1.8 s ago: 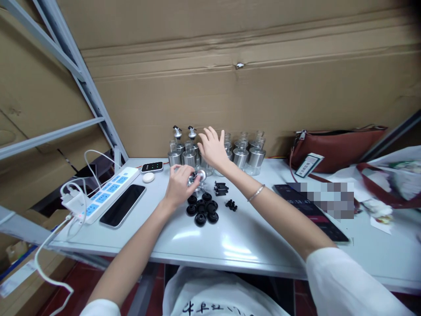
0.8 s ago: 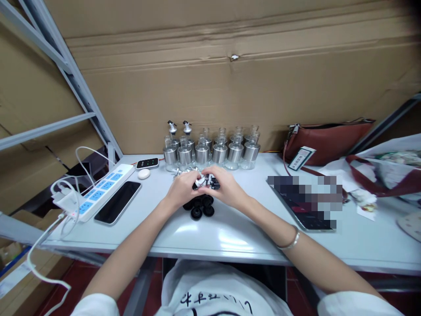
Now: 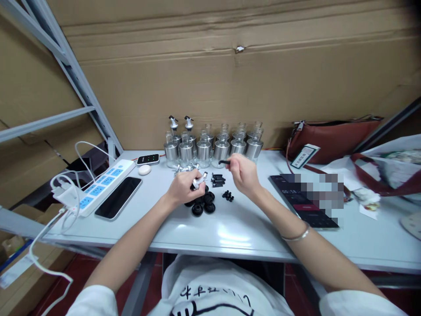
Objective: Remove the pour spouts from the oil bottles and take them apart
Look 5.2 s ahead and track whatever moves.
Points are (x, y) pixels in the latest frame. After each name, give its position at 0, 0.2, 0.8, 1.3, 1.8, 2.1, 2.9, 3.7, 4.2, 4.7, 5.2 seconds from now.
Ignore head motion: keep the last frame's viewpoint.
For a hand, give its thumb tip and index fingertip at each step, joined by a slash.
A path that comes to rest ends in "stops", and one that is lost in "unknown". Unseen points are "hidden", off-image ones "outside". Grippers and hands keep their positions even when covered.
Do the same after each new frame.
silver pour spout: (198, 182) (197, 178) (199, 174) (206, 177) (205, 176) (199, 170) (199, 173) (206, 171) (206, 175) (202, 175) (199, 177)
black rubber stopper: hidden hidden hidden hidden hidden hidden hidden (211, 173) (212, 176) (208, 178) (205, 180)
left hand: (202, 182)/(199, 184) (200, 178)/(198, 178) (200, 175)/(203, 172) (207, 179)/(208, 176) (206, 177)/(207, 174) (201, 173)/(199, 170) (202, 174)/(202, 172) (202, 174)/(204, 170) (206, 178)/(197, 179) (203, 170)/(191, 179) (199, 170)/(186, 180)
right hand: (230, 159)/(224, 170) (228, 161)/(229, 168) (221, 165)/(221, 170) (214, 168)/(213, 177) (216, 169)/(217, 180) (218, 167)/(219, 169) (222, 184)/(235, 196) (210, 165)/(209, 176) (210, 168)/(215, 178) (207, 172)/(214, 178) (206, 185)/(213, 191)

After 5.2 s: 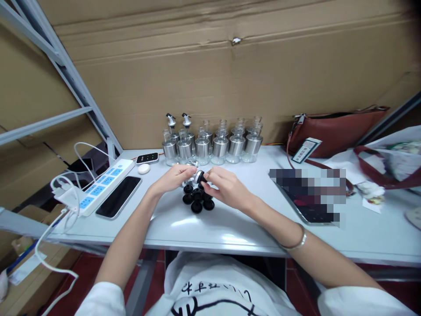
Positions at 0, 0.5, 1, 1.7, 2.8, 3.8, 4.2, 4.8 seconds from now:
silver pour spout: (197, 176) (203, 174) (168, 154) (186, 168) hidden hidden hidden hidden
black rubber stopper: (203, 178) (209, 176) (210, 174) (200, 181) hidden hidden hidden hidden
glass oil bottle with steel sleeve: (189, 139) (189, 139) (189, 139) (189, 139) (189, 139) (185, 128) (214, 111) (208, 164)
silver pour spout: (186, 120) (186, 120) (186, 120) (186, 120) (186, 120) (184, 101) (243, 44) (184, 162)
left hand: (197, 168)/(184, 178) (202, 172)/(195, 177) (166, 149)/(166, 162) (189, 168)/(188, 163) (179, 163)/(180, 158) (181, 162)/(181, 156) (177, 161)/(176, 150) (171, 172)/(175, 162)
right hand: (203, 183)/(211, 189) (207, 171)/(214, 174) (210, 178)/(215, 179) (203, 184)/(200, 179) (179, 185)/(175, 189) (181, 105)/(187, 107) (237, 55)/(229, 51) (184, 170)/(183, 158)

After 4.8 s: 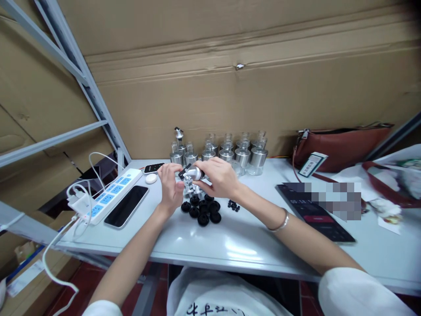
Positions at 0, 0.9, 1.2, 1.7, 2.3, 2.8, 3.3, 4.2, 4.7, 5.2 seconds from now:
glass oil bottle with steel sleeve: (216, 176) (218, 156) (195, 152) (192, 152) (191, 155) (197, 151) stops
silver pour spout: (193, 174) (178, 163) (177, 161) (176, 166) (181, 170) (198, 177) (204, 186) (193, 187) (199, 183) (208, 186)
black spout lever: (184, 169) (169, 165) (169, 163) (171, 165) (180, 167) (197, 171) (210, 175) (228, 180) hidden hidden
left hand: (180, 183)/(183, 173) (167, 169)/(170, 166) (167, 167)/(170, 165) (171, 167)/(173, 164) (182, 169)/(182, 166) (197, 177)/(198, 174) (202, 182)/(201, 188) (202, 187)/(193, 185) (202, 185)/(202, 184) (207, 191)/(211, 188)
right hand: (192, 181)/(191, 170) (214, 154)/(214, 138) (195, 140)/(199, 129) (190, 143)/(191, 134) (189, 150)/(188, 141) (201, 184)/(198, 175) (205, 195)/(204, 180) (229, 177)/(228, 181) (226, 178)/(224, 180) (210, 187)/(209, 188)

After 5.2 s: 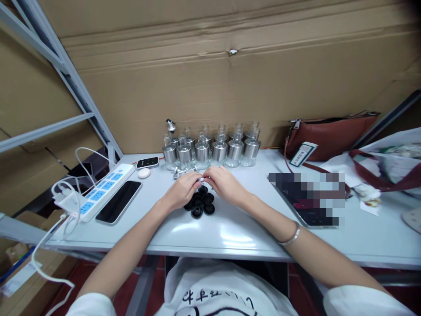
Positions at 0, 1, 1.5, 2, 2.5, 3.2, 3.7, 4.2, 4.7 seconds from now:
silver pour spout: (201, 179) (194, 173) (195, 173) (194, 173) (203, 179) (197, 181) (191, 178) (181, 164) (181, 168)
black rubber stopper: hidden hidden hidden hidden (209, 180) (203, 182) (197, 180) (215, 164) (210, 173)
left hand: (200, 183)/(205, 181) (193, 175)/(196, 172) (195, 177)/(197, 174) (196, 177)/(196, 172) (201, 181)/(202, 179) (196, 175)/(190, 186) (190, 170)/(177, 185) (178, 163)/(178, 166) (182, 169)/(181, 165)
right hand: (203, 179)/(203, 180) (217, 167)/(221, 175) (226, 191)/(237, 190) (218, 180)/(236, 194) (207, 173)/(212, 179) (203, 186)/(210, 188) (204, 184)/(203, 190) (219, 169)/(215, 169) (213, 177)/(210, 176)

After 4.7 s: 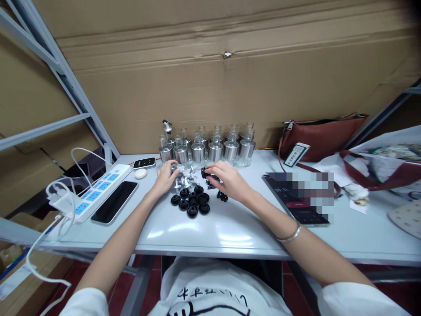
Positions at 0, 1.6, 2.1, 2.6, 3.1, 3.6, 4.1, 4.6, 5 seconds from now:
black rubber stopper: (205, 173) (209, 201) hidden hidden hidden hidden hidden hidden hidden
glass oil bottle with steel sleeve: (170, 144) (170, 144) (171, 144) (160, 103) (155, 189) (168, 188) (171, 191) (162, 183) (159, 152)
silver pour spout: (167, 126) (167, 126) (167, 126) (133, 53) (220, 173) (205, 160) (207, 173) (230, 163) (226, 162)
left hand: (178, 169)/(178, 165) (169, 144)/(162, 138) (175, 128)/(168, 127) (147, 56)/(140, 41) (217, 184)/(221, 171) (209, 170)/(211, 152) (213, 189)/(220, 166) (192, 159)/(201, 143) (164, 137)/(155, 113)
right hand: (208, 177)/(205, 176) (207, 211)/(208, 200) (201, 203)/(204, 192) (216, 171)/(215, 168) (217, 171)/(219, 160) (219, 171)/(223, 170) (210, 175)/(211, 173) (230, 173)/(230, 170) (229, 168)/(230, 163)

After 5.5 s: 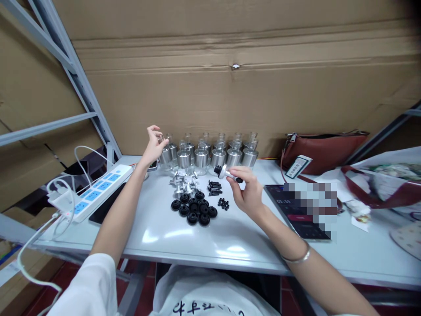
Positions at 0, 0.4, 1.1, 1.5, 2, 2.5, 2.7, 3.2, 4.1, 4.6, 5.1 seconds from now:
silver pour spout: (226, 173) (221, 175) (222, 173) (213, 170) (204, 164) (213, 169) (224, 173) (214, 186) (204, 184) (203, 188) (204, 189)
left hand: (168, 141)/(160, 129) (177, 147)/(163, 135) (184, 161)/(167, 133) (184, 162)/(168, 134) (184, 163)/(169, 134) (184, 164)/(169, 134) (184, 165)/(168, 133) (214, 197)/(208, 173) (205, 191)/(202, 187) (204, 194)/(203, 188) (211, 197)/(202, 193)
right hand: (229, 179)/(229, 174) (226, 180)/(225, 174) (226, 178)/(225, 172) (215, 170)/(215, 169) (205, 164)/(205, 164) (213, 170)/(213, 170) (222, 171)/(223, 171) (213, 184)/(216, 178) (206, 189)/(204, 176) (206, 190)/(206, 182) (209, 204)/(210, 184)

